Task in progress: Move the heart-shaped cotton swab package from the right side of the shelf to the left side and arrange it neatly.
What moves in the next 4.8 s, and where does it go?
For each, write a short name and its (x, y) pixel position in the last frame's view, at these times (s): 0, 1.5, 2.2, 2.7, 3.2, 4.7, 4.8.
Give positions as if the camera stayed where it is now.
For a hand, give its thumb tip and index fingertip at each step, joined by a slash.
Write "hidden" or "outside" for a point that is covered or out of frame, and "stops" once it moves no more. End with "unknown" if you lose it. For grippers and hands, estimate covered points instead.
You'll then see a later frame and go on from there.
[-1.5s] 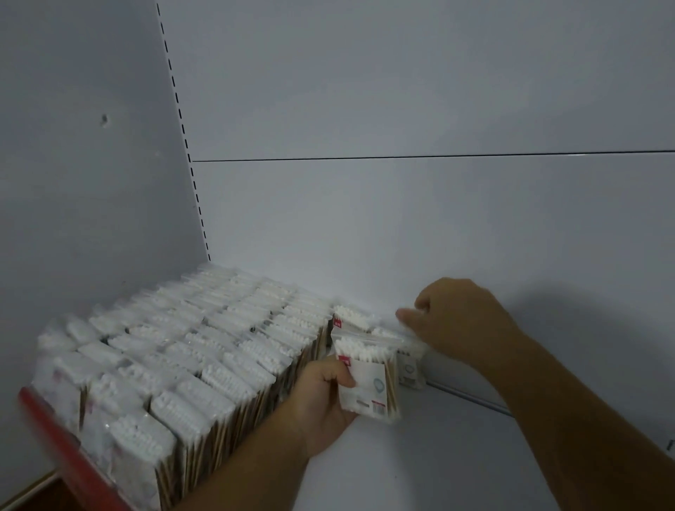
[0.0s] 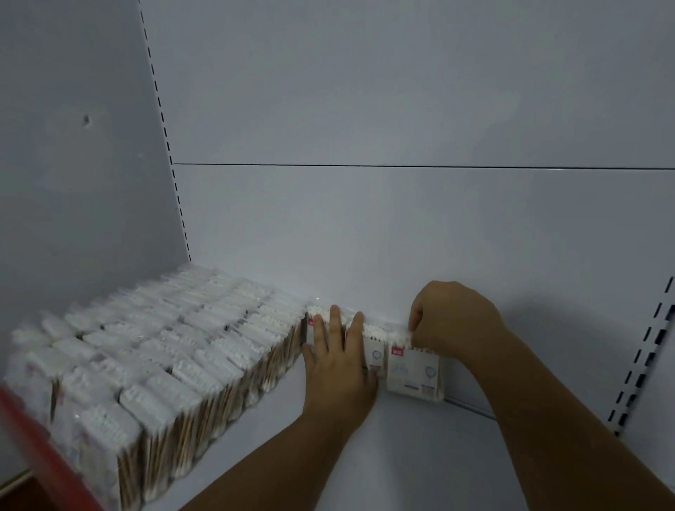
left hand: (373, 360)/(355, 306) (353, 372)/(361, 351) outside unknown
right hand: (422, 331)/(413, 325) (422, 349)/(421, 346) unknown

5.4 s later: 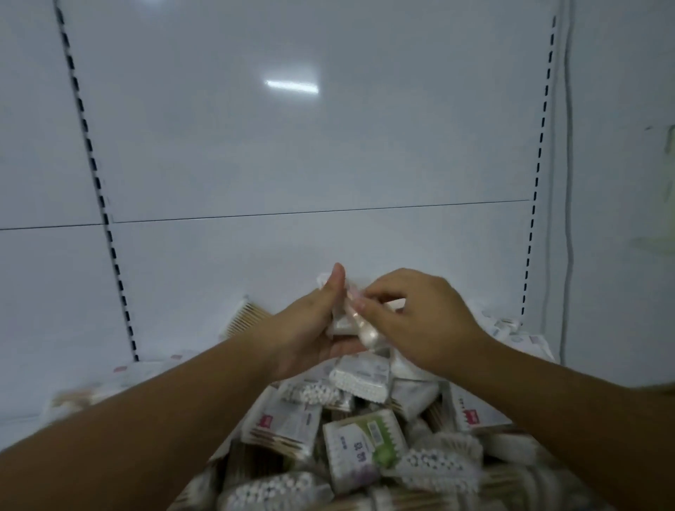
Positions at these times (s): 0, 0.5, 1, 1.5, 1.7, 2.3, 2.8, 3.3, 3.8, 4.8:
white cotton swab pack with red logo: (335, 316) (228, 295) outside hidden hidden outside outside outside outside outside
white cotton swab pack with red logo: (362, 321) (251, 337) outside outside outside outside outside outside outside outside
white cotton swab pack with red logo: hidden (349, 340) outside outside outside outside outside outside outside outside
left hand: (349, 272)/(380, 299) (262, 333)/(265, 319) outside/(18, 335) outside outside outside outside outside outside outside
right hand: (352, 292)/(353, 295) (341, 362)/(365, 355) outside unknown

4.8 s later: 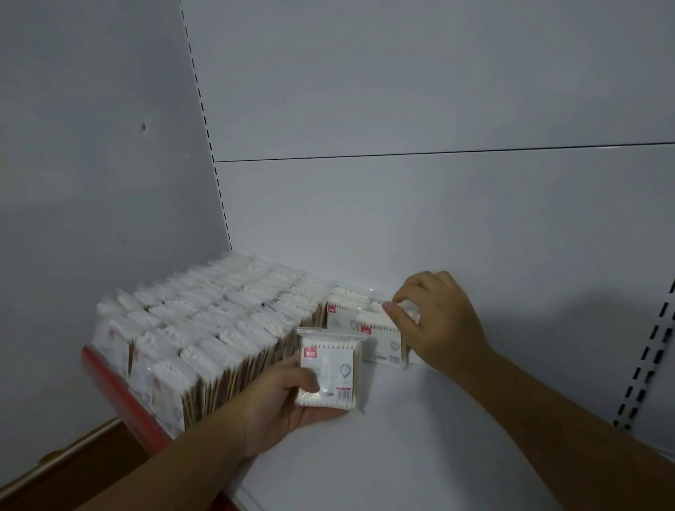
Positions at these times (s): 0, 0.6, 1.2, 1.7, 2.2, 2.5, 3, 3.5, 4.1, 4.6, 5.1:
white cotton swab pack with red logo: (329, 370) (436, 355) (434, 361) (439, 356) (432, 351) stops
left hand: (318, 401)/(348, 364) (397, 348)/(392, 293) (394, 342)/(386, 294) (404, 350)/(394, 306) (576, 401)/(553, 348) unknown
right hand: (382, 305)/(398, 304) (416, 333)/(428, 309) (412, 346)/(426, 321) (438, 371)/(455, 324) outside unknown

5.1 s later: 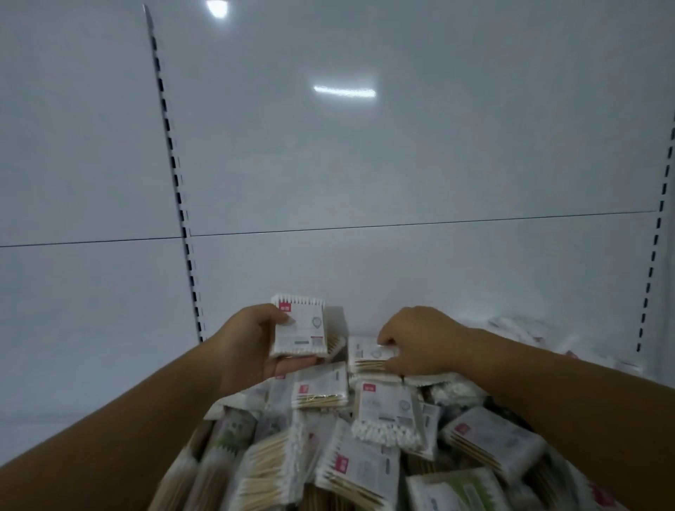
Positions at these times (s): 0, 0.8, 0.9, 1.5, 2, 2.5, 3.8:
white cotton swab pack with red logo: (299, 327) (273, 316) (252, 319) outside outside outside outside
white cotton swab pack with red logo: (371, 355) (313, 326) (292, 328) outside outside outside outside
white cotton swab pack with red logo: hidden (414, 361) (399, 339) outside outside outside outside
left hand: (291, 326)/(312, 322) (294, 320)/(305, 315) (274, 322)/(284, 318) outside outside outside outside
right hand: (379, 360)/(381, 346) (430, 360)/(433, 361) (405, 341)/(399, 337) outside outside outside outside

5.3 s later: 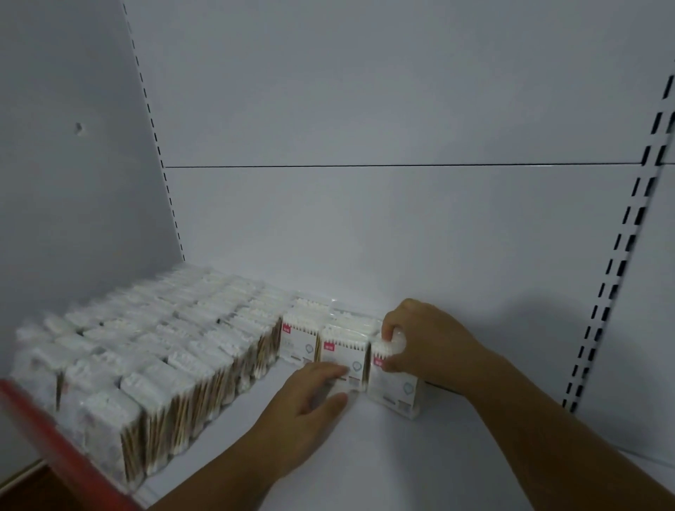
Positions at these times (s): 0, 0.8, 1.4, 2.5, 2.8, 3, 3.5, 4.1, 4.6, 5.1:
left hand: (343, 392)/(351, 372) (342, 398)/(352, 391) unknown
right hand: (373, 361)/(382, 338) (507, 402)/(512, 364) unknown

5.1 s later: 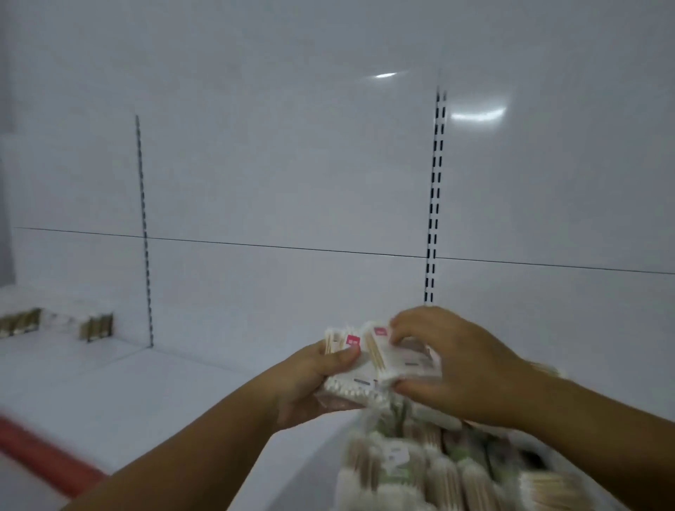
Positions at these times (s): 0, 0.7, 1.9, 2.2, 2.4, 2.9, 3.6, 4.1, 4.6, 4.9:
white cotton swab pack with red logo: (335, 392) (47, 415) (16, 324) (18, 327) (27, 341) (28, 340) (71, 329) (79, 339) (88, 338) (86, 338)
white cotton swab pack with red logo: (349, 366) (14, 374) (10, 331) (5, 331) (30, 306) (45, 321) (39, 318) stops
white cotton swab pack with red logo: (401, 355) (62, 366) (35, 313) (29, 310) (29, 310) (29, 310) (42, 322) stops
left hand: (366, 354)/(373, 352) (39, 390)/(63, 367) (7, 333)/(23, 324) (9, 320)/(36, 321) (15, 312)/(40, 322) (10, 312)/(37, 322) (36, 324)/(45, 308) (46, 329)/(56, 306) (47, 336)/(41, 302) (45, 334)/(60, 309)
right hand: (387, 388)/(386, 345) (68, 357)/(70, 334) (36, 315)/(52, 311) outside/(17, 317) (30, 305)/(41, 296) (43, 301)/(58, 297) (55, 320)/(61, 309) (53, 329)/(81, 297) (67, 338)/(85, 305) (66, 339)/(86, 304)

